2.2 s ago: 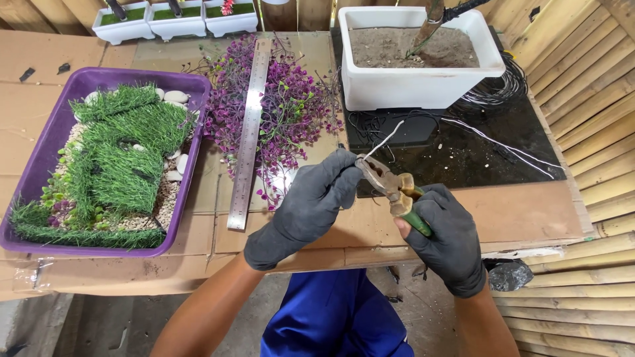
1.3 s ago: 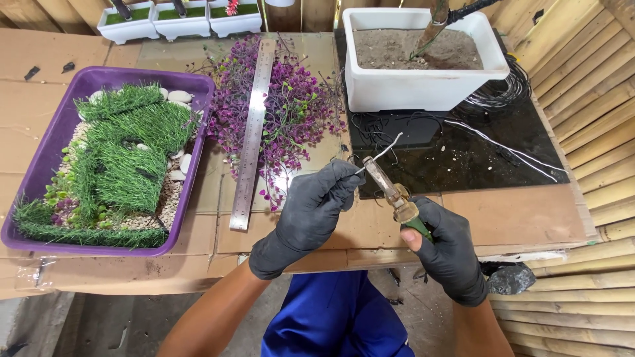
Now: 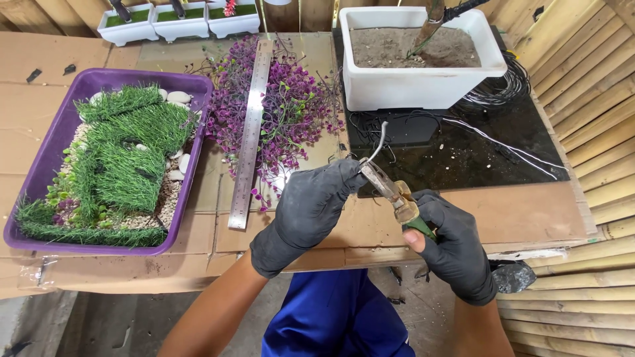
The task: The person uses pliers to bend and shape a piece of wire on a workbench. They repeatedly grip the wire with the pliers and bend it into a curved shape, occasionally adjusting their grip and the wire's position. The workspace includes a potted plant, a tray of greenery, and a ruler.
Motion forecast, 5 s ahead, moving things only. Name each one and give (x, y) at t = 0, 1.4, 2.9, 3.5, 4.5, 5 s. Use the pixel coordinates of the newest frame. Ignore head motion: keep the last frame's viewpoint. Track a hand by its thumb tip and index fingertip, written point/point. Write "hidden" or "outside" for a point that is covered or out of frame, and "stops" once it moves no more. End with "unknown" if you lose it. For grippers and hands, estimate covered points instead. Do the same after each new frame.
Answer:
green-handled pliers: (402, 203) (411, 193) (417, 190) (612, 224) (504, 143) (520, 151)
longer white wire piece: (373, 154) (370, 152) (381, 146) (556, 161) (508, 149) (508, 149)
left hand: (360, 178)/(361, 161) (352, 176)/(359, 154) (360, 167)/(364, 144) (531, 156)/(543, 157) (415, 115)/(414, 100) (418, 124)/(415, 119)
right hand: (398, 223)/(403, 221) (408, 214)/(413, 215) (416, 212)/(416, 213) (599, 247)/(574, 249) (508, 162)/(518, 153) (517, 173)/(526, 172)

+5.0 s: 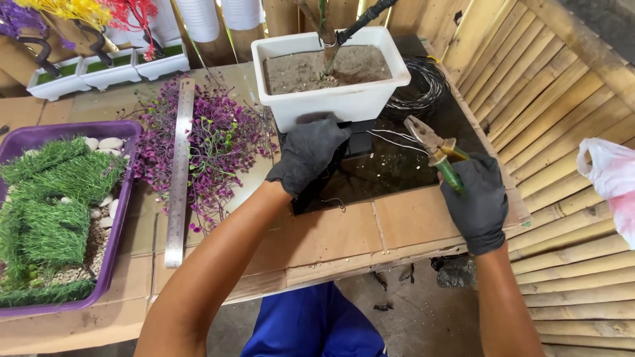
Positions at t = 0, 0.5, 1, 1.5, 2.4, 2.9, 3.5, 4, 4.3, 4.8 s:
green-handled pliers: (440, 152) (438, 196) (368, 202) (317, 207) (368, 196) (349, 203) (343, 205) (341, 210) (349, 201) (311, 175)
short bent white wire piece: hidden hidden hidden (276, 185) (285, 182) (285, 183) (277, 184) (281, 178) (285, 181) (282, 171)
left hand: (344, 139)/(341, 134) (357, 122)/(353, 109) (274, 166)/(277, 139) (246, 204)/(250, 187) (273, 192)/(271, 185) (282, 215)/(273, 205) (269, 183)/(267, 182) (268, 182)/(267, 183) (274, 187)/(277, 187) (271, 180)/(272, 173)
right hand: (441, 173)/(448, 171) (424, 209)/(439, 213) (356, 224)/(368, 224) (310, 230)/(325, 230) (360, 218)/(375, 221) (342, 225)/(359, 228) (335, 228)/(352, 228) (341, 233)/(357, 233) (344, 225)/(360, 223) (317, 196)/(333, 193)

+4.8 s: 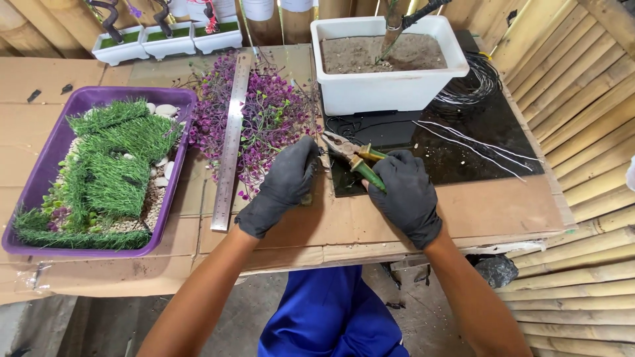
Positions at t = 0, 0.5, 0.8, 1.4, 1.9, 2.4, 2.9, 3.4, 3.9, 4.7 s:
green-handled pliers: (358, 156) (383, 149) (386, 151) (391, 152) (398, 154) (372, 211) (358, 216) (359, 218) (363, 222) (368, 232)
short bent white wire piece: (322, 153) (329, 152) (336, 156) (344, 167) (330, 139) (320, 158) (319, 168) (323, 171) (319, 172) (323, 181)
left hand: (316, 159)/(317, 153) (318, 146)/(323, 141) (328, 155)/(330, 145) (343, 162)/(342, 154) (314, 138)/(319, 143) (306, 162)/(313, 165) (305, 169)/(312, 174) (311, 174)/(315, 179) (301, 172)/(304, 179) (309, 183)/(317, 188)
right hand: (362, 177)/(378, 176) (382, 172)/(398, 170) (383, 173)/(401, 175) (386, 173)/(403, 176) (391, 175)/(410, 180) (378, 237)/(362, 214) (361, 239)/(356, 230) (361, 243)/(355, 233) (366, 245)/(364, 235) (376, 258)/(367, 253)

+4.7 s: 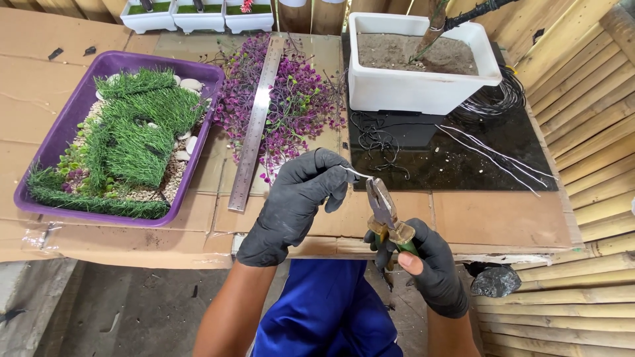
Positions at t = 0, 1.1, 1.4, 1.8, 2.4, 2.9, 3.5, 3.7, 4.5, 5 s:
green-handled pliers: (393, 228) (389, 246) (386, 246) (382, 238) (378, 237) (375, 235) (367, 236) (363, 234) (397, 218) (379, 214)
short bent white wire piece: (355, 173) (361, 199) (351, 205) (346, 197) (342, 198) (343, 188) (331, 191) (325, 193) (320, 198) (328, 206)
left hand: (345, 172)/(351, 178) (319, 190)/(351, 188) (310, 192)/(342, 193) (318, 197)/(335, 188) (317, 183)/(332, 185) (304, 189)/(324, 172) (318, 183)/(329, 204) (314, 184)/(326, 200) (309, 184)/(328, 204) (310, 193)/(328, 215)
right hand: (400, 253)/(388, 249) (407, 272)/(374, 253) (401, 267)/(388, 274) (383, 258)/(376, 249) (381, 256)/(375, 252) (375, 256)/(367, 243) (365, 255)/(364, 246) (362, 255)/(361, 241) (381, 244)/(398, 233) (371, 235)/(388, 234)

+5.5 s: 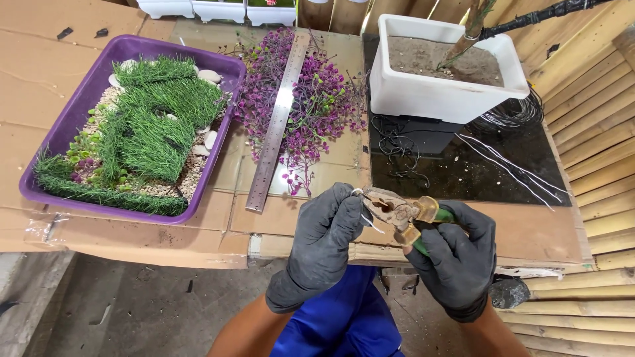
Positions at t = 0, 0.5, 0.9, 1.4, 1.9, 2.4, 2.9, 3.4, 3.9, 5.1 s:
green-handled pliers: (413, 220) (428, 224) (421, 227) (423, 231) (424, 243) (412, 247) (410, 256) (405, 243) (403, 245) (396, 249)
short bent white wire piece: (361, 210) (357, 222) (359, 227) (358, 237) (364, 241) (361, 229) (363, 228) (364, 210) stops
left hand: (357, 201)/(361, 223) (361, 218)/(356, 235) (359, 219)/(355, 246) (370, 228)/(352, 257) (379, 238)/(379, 256) (372, 227)/(353, 245) (373, 235)/(368, 247) (359, 222)/(356, 240) (359, 222)/(353, 242) (358, 221)/(364, 217)
right hand: (408, 241)/(424, 234) (428, 248)/(436, 234) (416, 246)/(429, 235) (423, 253)/(434, 242) (427, 271)/(433, 253) (415, 270)/(413, 259) (410, 276)/(405, 264) (405, 263)/(406, 252) (401, 265)/(404, 257) (396, 269)/(394, 262)

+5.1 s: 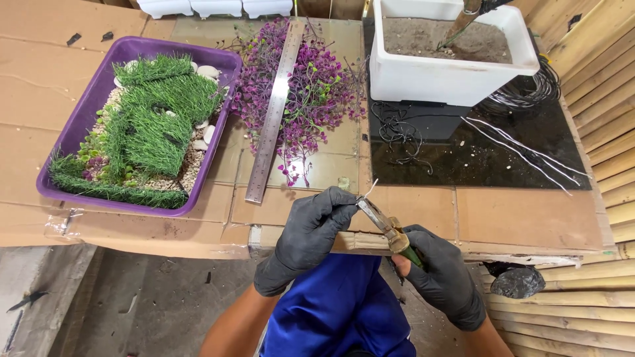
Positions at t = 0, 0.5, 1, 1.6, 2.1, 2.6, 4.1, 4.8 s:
green-handled pliers: (395, 237) (399, 230) (400, 224) (387, 221) (345, 233) (405, 225) (416, 225) (415, 231)
short bent white wire piece: (364, 196) (374, 189) (373, 182) (360, 176) (318, 202) (339, 178) (369, 200) (370, 205)
left hand: (352, 209)/(359, 205) (357, 202)/(360, 203) (356, 199)/(352, 210) (343, 198)/(343, 178) (307, 190)/(318, 179) (330, 188)/(350, 171) (361, 207)/(370, 196) (361, 211)/(370, 207)
right hand: (394, 256)/(393, 250) (396, 251)/(398, 242) (399, 243)/(398, 236) (388, 240)/(386, 240) (359, 250)/(347, 247) (393, 254)/(403, 246) (409, 248)/(417, 235) (412, 253)/(415, 244)

